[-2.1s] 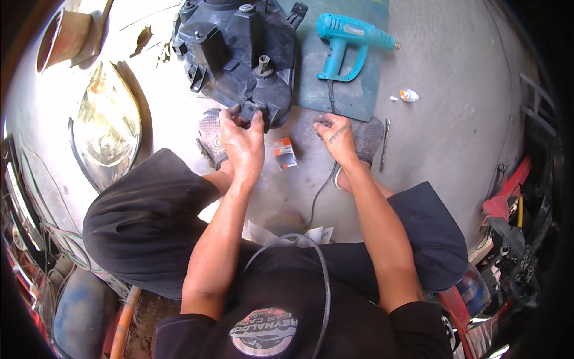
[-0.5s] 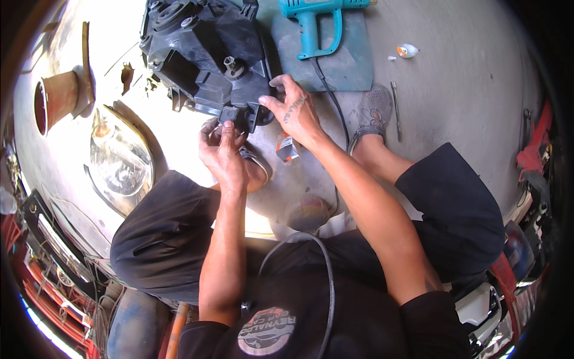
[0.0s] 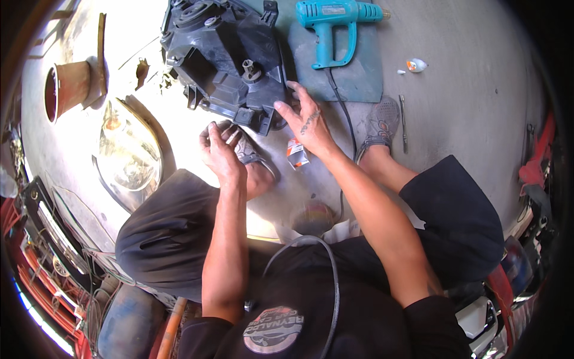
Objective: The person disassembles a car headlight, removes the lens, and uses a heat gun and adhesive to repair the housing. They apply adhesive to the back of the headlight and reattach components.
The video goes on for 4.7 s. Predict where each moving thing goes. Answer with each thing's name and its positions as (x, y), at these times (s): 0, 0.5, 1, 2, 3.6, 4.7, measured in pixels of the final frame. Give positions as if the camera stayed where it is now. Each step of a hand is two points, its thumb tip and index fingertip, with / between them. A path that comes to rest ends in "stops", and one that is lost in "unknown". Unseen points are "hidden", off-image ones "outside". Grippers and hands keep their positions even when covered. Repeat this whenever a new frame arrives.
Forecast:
black car headlight assembly: (226, 63) (222, 58) (229, 82) (235, 48) (212, 57) (255, 36)
left hand: (209, 125)/(212, 123) (159, 54)/(162, 58) (162, 69)/(170, 72) (139, 53)/(156, 53) (179, 69)/(147, 50) (222, 21)/(155, 33)
right hand: (276, 105)/(290, 84) (272, 96)/(290, 78) (297, 90)/(296, 78) (332, 19)/(301, 37) (446, 139)/(447, 135) (436, 111)/(437, 108)

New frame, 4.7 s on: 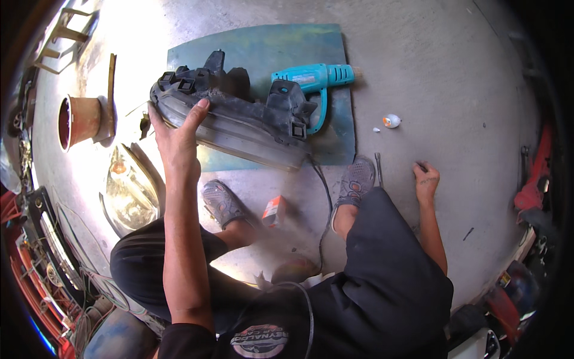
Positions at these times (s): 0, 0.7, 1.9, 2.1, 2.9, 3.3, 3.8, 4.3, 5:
black car headlight assembly: (233, 115) (239, 114) (241, 113) (241, 113) (242, 113) (241, 111) (241, 111) stops
left hand: (203, 105)/(153, 103) (224, 93)/(164, 88) (231, 90)/(165, 91) (232, 90)/(164, 88) (232, 90)/(165, 89) (232, 89)/(166, 89) (233, 90)/(165, 88) (232, 89)/(167, 88) (224, 89)/(169, 82)
right hand: (415, 164)/(418, 161) (292, 86)/(291, 80) (294, 82)/(293, 78) (298, 83)/(297, 79) (308, 85)/(305, 80) (298, 83)/(299, 79) (293, 82)/(295, 80) (303, 84)/(303, 80) (388, 120)/(387, 114)

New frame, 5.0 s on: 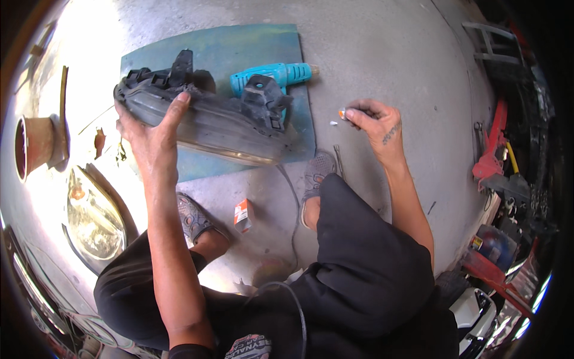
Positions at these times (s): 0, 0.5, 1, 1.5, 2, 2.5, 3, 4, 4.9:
small white glue bottle with orange label: (343, 114) (343, 114) (352, 114) (310, 80) (283, 76) stops
left hand: (187, 95)/(125, 94) (179, 93)/(126, 95) (183, 91)/(124, 90) (196, 87)/(123, 95) (202, 87)/(124, 94) (203, 88)/(124, 94) unknown
right hand: (349, 113)/(346, 108) (367, 168)/(376, 156) (346, 116)/(355, 113) (315, 91)/(313, 69) (304, 85)/(289, 67) (300, 81)/(287, 67) (300, 82)/(285, 67) (298, 82)/(286, 68) (307, 81)/(297, 72)

